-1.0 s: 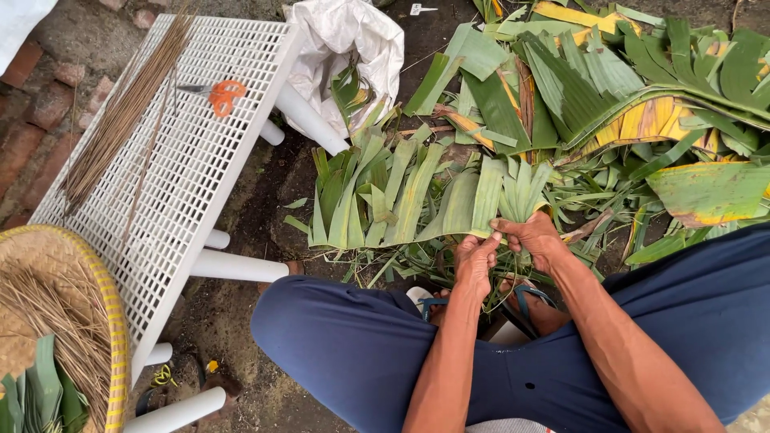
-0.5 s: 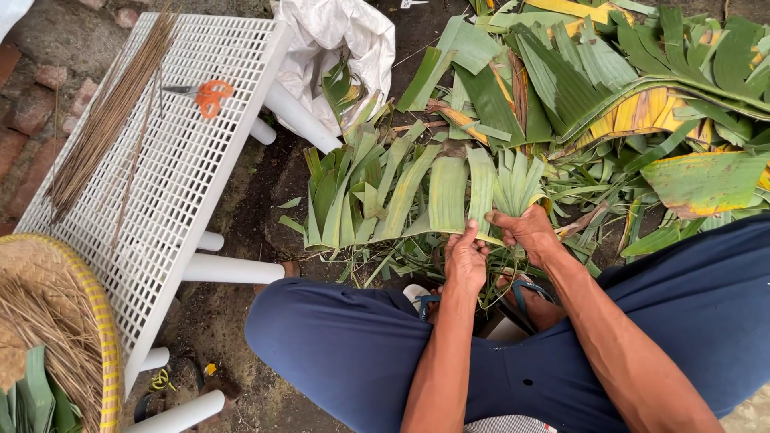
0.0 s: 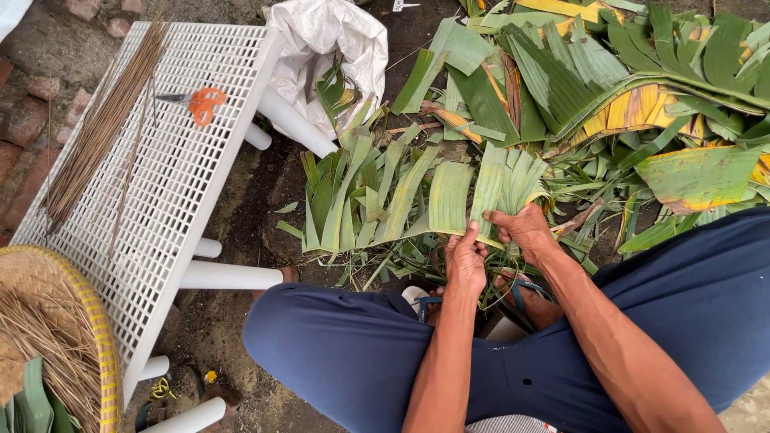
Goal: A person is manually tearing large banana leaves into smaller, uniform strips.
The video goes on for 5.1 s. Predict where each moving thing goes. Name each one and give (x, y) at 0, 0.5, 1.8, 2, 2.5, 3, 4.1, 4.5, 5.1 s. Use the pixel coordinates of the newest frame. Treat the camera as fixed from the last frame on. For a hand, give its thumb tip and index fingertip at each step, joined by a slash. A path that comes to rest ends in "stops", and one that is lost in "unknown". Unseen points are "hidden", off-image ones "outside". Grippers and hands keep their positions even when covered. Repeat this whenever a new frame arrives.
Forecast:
bunch of banana leaf strips: (519, 185) (520, 184) (496, 187) (513, 187) (529, 184) (580, 173) (587, 168) (553, 164) (511, 180)
left hand: (478, 218)/(470, 230) (478, 219)/(472, 224) (452, 220)/(455, 229) (456, 216)/(454, 232) (464, 215)/(475, 212) (464, 222)/(474, 220) (459, 232)/(469, 238) (474, 230)/(475, 231) (458, 218)/(458, 218)
right hand: (490, 217)/(496, 210) (488, 215)/(493, 210) (473, 215)/(487, 225) (482, 207)/(490, 216) (494, 198)/(504, 213) (551, 177)/(552, 181) (570, 164)/(572, 161) (517, 191)/(510, 192) (498, 204)/(497, 207)

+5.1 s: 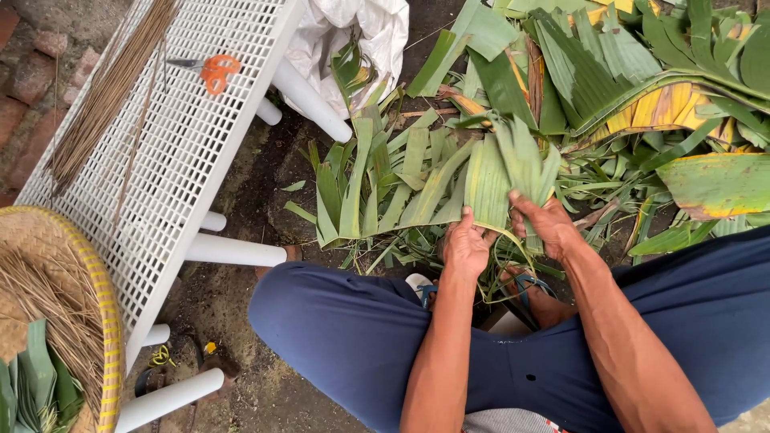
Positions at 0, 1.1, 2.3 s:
bunch of banana leaf strips: (528, 171) (571, 180) (491, 171)
left hand: (469, 207)/(469, 207) (454, 213)/(454, 212) (504, 189)/(529, 213)
right hand: (512, 195)/(511, 198) (548, 176)/(541, 187) (485, 234)/(484, 238)

